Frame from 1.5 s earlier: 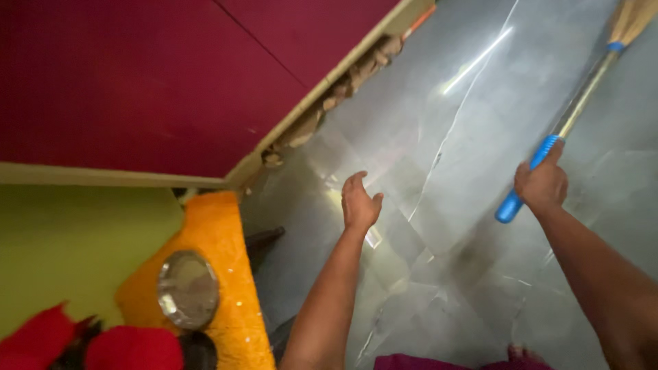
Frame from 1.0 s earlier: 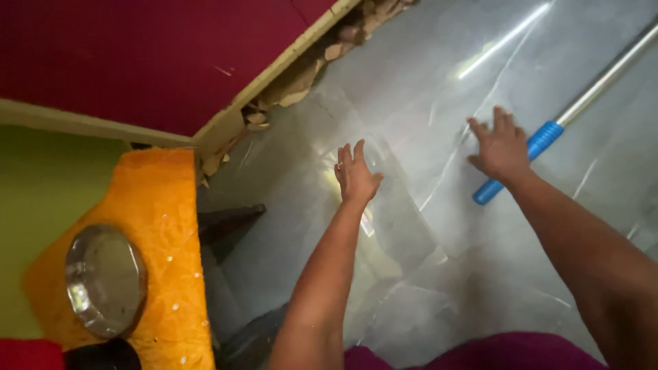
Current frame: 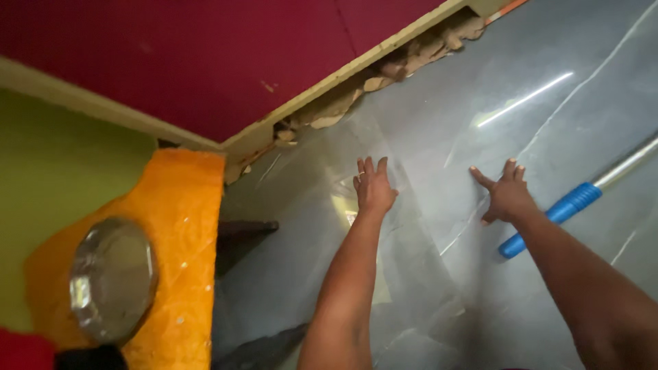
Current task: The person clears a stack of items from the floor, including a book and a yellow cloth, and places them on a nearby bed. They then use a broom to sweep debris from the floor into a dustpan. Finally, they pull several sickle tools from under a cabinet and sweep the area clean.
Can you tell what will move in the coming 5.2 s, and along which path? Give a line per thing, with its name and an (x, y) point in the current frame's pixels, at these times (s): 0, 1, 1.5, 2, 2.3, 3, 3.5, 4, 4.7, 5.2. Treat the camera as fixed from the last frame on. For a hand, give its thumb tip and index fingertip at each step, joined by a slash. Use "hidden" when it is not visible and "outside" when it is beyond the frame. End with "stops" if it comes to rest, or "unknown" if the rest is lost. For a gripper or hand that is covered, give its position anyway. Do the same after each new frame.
bunch of three wooden-handled sickles: hidden hidden hidden hidden hidden (390, 76) (390, 76) (391, 71) (390, 91) (390, 93)
left hand: (397, 193)/(384, 158) (420, 184)/(412, 123) (421, 180)/(416, 119) (451, 170)/(431, 129) (453, 172)/(433, 128) (437, 156)/(429, 129) (414, 123)/(412, 114) (421, 114)/(391, 95) (423, 119)/(401, 88) (426, 121)/(403, 91)
right hand: (487, 225)/(472, 167) (470, 227)/(456, 172) (470, 226)/(458, 171) (478, 221)/(467, 161) (474, 215)/(467, 158) (477, 218)/(459, 164) (410, 108)/(415, 79) (400, 82)/(392, 72) (409, 82)/(405, 63) (411, 86)/(402, 67)

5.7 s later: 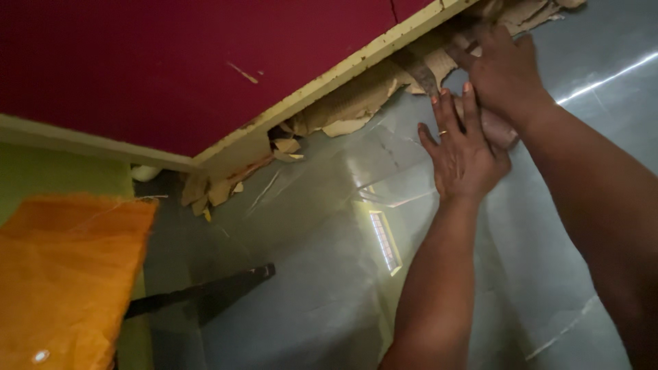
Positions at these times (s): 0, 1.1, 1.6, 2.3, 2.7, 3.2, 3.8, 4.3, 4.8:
bunch of three wooden-handled sickles: (436, 84) (491, 101) (491, 99) (657, 134) outside outside stops
left hand: (496, 144)/(463, 83) (498, 191)/(486, 146) (518, 192)/(482, 147) (518, 183)/(520, 156) (618, 167)/(571, 128) (636, 167)/(597, 128) (558, 101)/(549, 92) (596, 5)/outside (543, 0)/(519, 7)
right hand: (464, 77)/(453, 51) (548, 169)/(614, 134) (487, 137)/(501, 101) (645, 205)/outside outside outside (639, 116)/outside (631, 120)/(655, 83) (636, 117)/outside

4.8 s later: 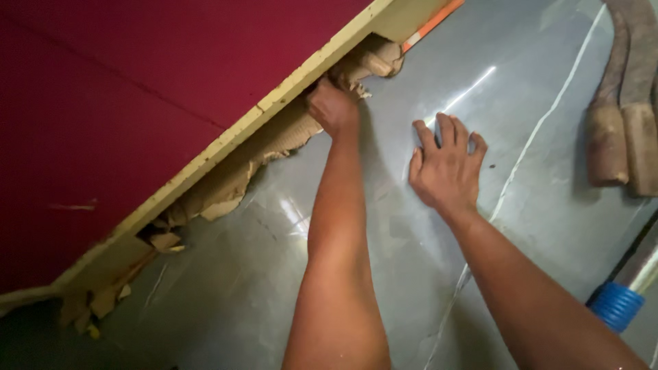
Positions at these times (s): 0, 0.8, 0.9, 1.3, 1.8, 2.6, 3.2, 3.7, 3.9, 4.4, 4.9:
bunch of rusty wooden-handled sickles: (331, 82) (325, 129) (325, 131) (323, 132) (323, 133) (334, 167) (408, 258) (538, 208) outside outside outside
wooden mallet-like tool: hidden (387, 66) (387, 66) (387, 66) (378, 91) (378, 151) (448, 218) (566, 174) outside outside outside
left hand: (342, 78)/(331, 84) (380, 156)/(371, 137) (385, 156)/(374, 137) (387, 158)/(380, 142) (392, 167)/(378, 139) (380, 218)/(365, 187) (451, 318)/(409, 288) (555, 285)/(473, 235) (632, 228)/(544, 174) outside outside/(644, 223)
right hand: (417, 153)/(419, 123) (428, 150)/(432, 127) (426, 149)/(432, 127) (393, 100)/(403, 68) (380, 100)/(392, 89) (401, 194)/(421, 194) (476, 310)/(494, 309) (564, 271)/(585, 271) (632, 225)/(654, 231) outside outside

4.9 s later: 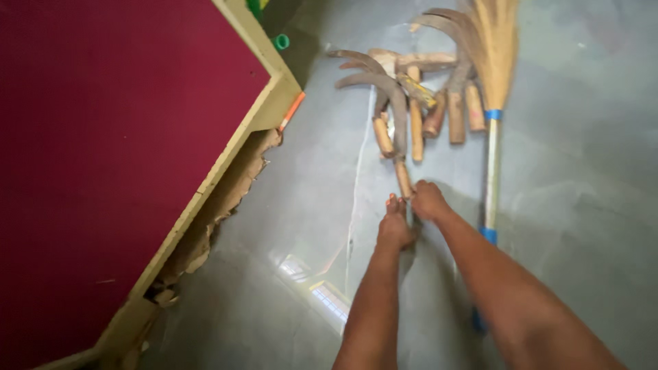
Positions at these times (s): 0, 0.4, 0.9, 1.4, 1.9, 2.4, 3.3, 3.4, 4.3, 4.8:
grass broom with blue and steel handle: (492, 164) (499, 159) (477, 115) (291, 55) (354, 227) (325, 265) (299, 272) (303, 257) (290, 266) (307, 229)
left hand: (416, 230)/(398, 198) (449, 239)/(423, 210) (391, 267)/(338, 215) (183, 295)/(95, 244) (132, 316)/(81, 302) (215, 295)/(180, 279) (219, 258)/(187, 244) (216, 265)/(186, 253) (202, 279)/(181, 268) (192, 278)/(169, 270)
right hand: (414, 196)/(417, 190) (485, 251)/(511, 210) (453, 185)/(460, 193) (343, 207)/(356, 140) (408, 295)/(397, 251) (342, 316)/(344, 284) (295, 299)/(306, 281) (300, 285)/(314, 269) (283, 305)/(296, 296) (302, 269)/(317, 261)

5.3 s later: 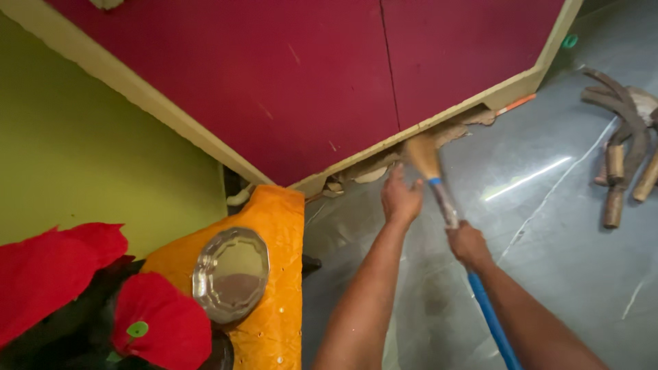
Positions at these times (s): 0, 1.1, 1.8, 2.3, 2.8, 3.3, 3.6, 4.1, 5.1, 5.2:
grass broom with blue and steel handle: (444, 202) (442, 208) (457, 198) (447, 220) (453, 222) (476, 250) (507, 241) (524, 247) (554, 238) (569, 241)
left hand: (420, 181)/(399, 165) (423, 175)/(402, 157) (429, 175)/(409, 152) (431, 166)/(411, 146) (409, 163)/(386, 147) (440, 171)/(417, 151) (452, 168)/(428, 149) (447, 168)/(422, 150) (490, 175)/(461, 149) (484, 171)/(452, 146)
right hand: (446, 225)/(457, 228) (465, 237)/(472, 222) (444, 217)/(440, 233) (428, 250)/(432, 258) (437, 252)/(442, 259) (485, 275)/(487, 284) (520, 278)/(524, 275) (530, 284)/(529, 285) (550, 255)/(551, 275) (568, 259)/(569, 279)

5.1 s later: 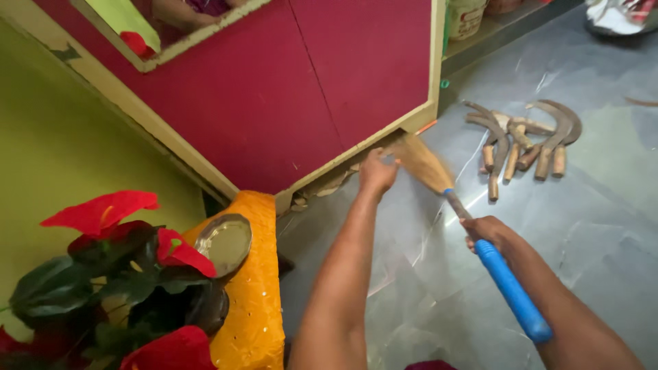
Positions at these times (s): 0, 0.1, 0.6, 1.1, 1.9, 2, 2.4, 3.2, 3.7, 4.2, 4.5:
grass broom with blue and steel handle: (459, 208) (466, 205) (405, 242) (452, 208) (390, 237) (414, 224) (410, 230) (428, 237) (412, 235) (427, 214) (470, 211)
left hand: (399, 160)/(379, 147) (394, 157)/(373, 145) (392, 148)/(368, 133) (423, 153)/(403, 134) (397, 164)/(377, 149) (381, 165)/(361, 150) (387, 161)/(368, 149) (382, 165)/(363, 151) (387, 168)/(368, 153) (412, 169)/(397, 156) (425, 168)/(409, 152)
right hand: (459, 221)/(463, 236) (468, 218)/(473, 234) (412, 257)/(413, 262) (458, 226)/(463, 239) (405, 252)/(408, 259) (424, 234)/(429, 244) (429, 254)/(426, 249) (451, 260)/(448, 257) (422, 248)/(428, 257) (442, 233)/(442, 242) (477, 224)/(479, 236)

